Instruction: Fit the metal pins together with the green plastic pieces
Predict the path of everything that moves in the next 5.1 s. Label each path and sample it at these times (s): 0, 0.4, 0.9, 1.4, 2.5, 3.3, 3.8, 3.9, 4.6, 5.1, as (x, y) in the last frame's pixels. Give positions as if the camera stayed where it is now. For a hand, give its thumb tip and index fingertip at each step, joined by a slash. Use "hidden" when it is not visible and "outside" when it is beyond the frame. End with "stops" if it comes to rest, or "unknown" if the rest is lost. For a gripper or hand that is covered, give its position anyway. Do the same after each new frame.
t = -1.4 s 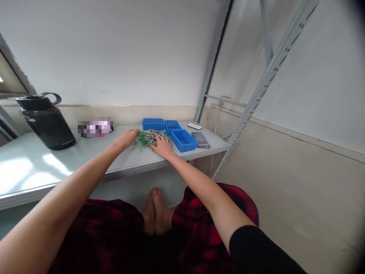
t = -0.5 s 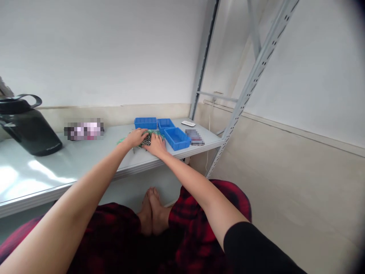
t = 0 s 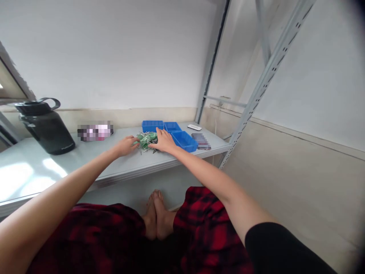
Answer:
small green plastic bag: hidden hidden hidden hidden (142, 134) (152, 139) (152, 138) stops
left hand: (139, 144)/(140, 143) (145, 152)/(144, 153) (144, 148)/(144, 145) (146, 149)/(148, 143) (138, 134)/(140, 131) (154, 138)/(149, 140) (150, 132)/(149, 137) (149, 131)/(150, 137) (155, 138)/(151, 137) (155, 139)/(151, 137)
right hand: (149, 146)/(156, 128) (167, 150)/(165, 150) (158, 159)/(155, 159) (158, 159)/(154, 158) (156, 156)/(152, 156) (152, 142)/(156, 148) (156, 139)/(157, 139) (158, 138)/(158, 137) (155, 138)/(156, 131) (155, 136)/(157, 133)

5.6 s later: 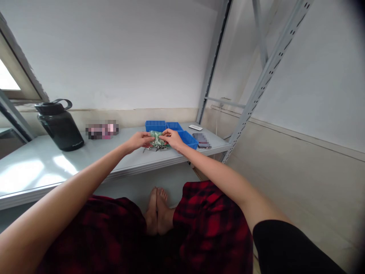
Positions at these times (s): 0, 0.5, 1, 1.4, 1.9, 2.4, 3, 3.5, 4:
small green plastic bag: (156, 136) (156, 137) (157, 137) (184, 137) hidden hidden hidden hidden hidden
left hand: (157, 140)/(152, 141) (154, 139)/(152, 141) (153, 138)/(156, 136) (138, 147)/(138, 149) (142, 148)/(140, 150) (140, 148)/(139, 150) (145, 147)/(145, 149) (153, 135)/(152, 137) (156, 141)/(152, 146)
right hand: (157, 137)/(162, 136) (158, 138)/(158, 137) (160, 134)/(163, 136) (186, 135)/(186, 132) (179, 135)/(177, 134) (164, 141)/(163, 143) (163, 133)/(162, 133) (163, 136)/(157, 135) (161, 139)/(161, 142)

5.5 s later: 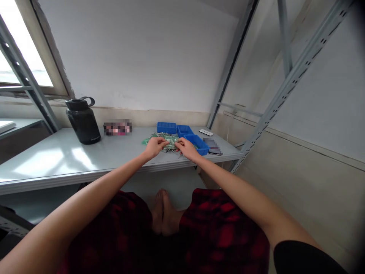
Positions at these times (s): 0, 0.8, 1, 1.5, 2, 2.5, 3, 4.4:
left hand: (170, 141)/(165, 146) (171, 141)/(170, 138) (172, 140)/(169, 142) (172, 139)/(170, 142) (172, 138)/(170, 140) (171, 141)/(169, 145) (175, 150)/(176, 146) (175, 144)/(172, 146)

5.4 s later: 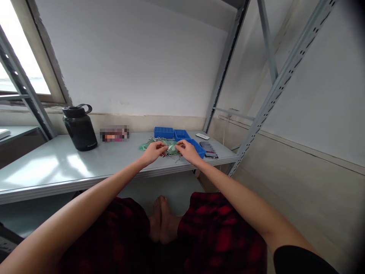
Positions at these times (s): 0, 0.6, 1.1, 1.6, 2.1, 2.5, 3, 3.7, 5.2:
small green plastic bag: (172, 148) (171, 149) (171, 146) (171, 143) (174, 139) (193, 149) hidden hidden hidden
left hand: (170, 147)/(166, 150) (171, 149)/(168, 151) (171, 149)/(171, 152) (170, 145)/(167, 138) (164, 144)/(168, 143) (148, 146)/(149, 147) (147, 156)/(148, 156) (156, 153)/(158, 152) (166, 143)/(163, 148)
right hand: (175, 146)/(177, 146) (167, 153)/(168, 148) (169, 151)/(168, 148) (173, 146)/(171, 144) (184, 139)/(179, 142) (198, 142)/(193, 144) (178, 152)/(175, 153) (176, 152)/(174, 150) (174, 143)/(167, 138)

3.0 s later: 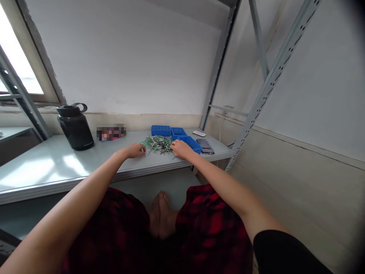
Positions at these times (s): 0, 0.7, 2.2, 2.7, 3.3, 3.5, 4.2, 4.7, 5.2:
small green plastic bag: hidden hidden (162, 136) (159, 134) (160, 136) (160, 135) (162, 140) (169, 141) (169, 140)
left hand: (144, 153)/(146, 153) (153, 150)/(156, 149) (163, 140)/(160, 144) (161, 138)/(157, 143) (162, 140)/(158, 144) (162, 140)/(158, 144) (161, 146)/(161, 148) (167, 148)/(166, 147) (165, 144)/(164, 147)
right hand: (175, 149)/(173, 150) (173, 149)/(171, 147) (171, 140)/(164, 135) (172, 160)/(173, 162) (170, 157)/(170, 158) (170, 156)/(170, 158) (162, 148)/(161, 147) (168, 141)/(166, 143) (171, 142)/(171, 145)

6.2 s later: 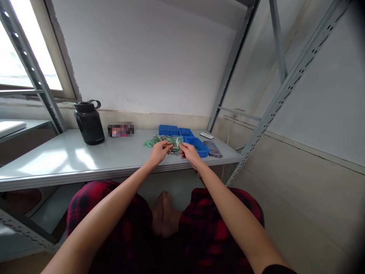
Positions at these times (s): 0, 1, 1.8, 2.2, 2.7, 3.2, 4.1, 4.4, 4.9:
right hand: (178, 144)/(182, 150) (174, 144)/(175, 144) (178, 143)/(177, 144) (174, 145)/(175, 143) (180, 143)/(177, 143) (183, 141)/(185, 139) (180, 140)/(177, 145) (180, 139)/(179, 145) (177, 139)/(179, 137)

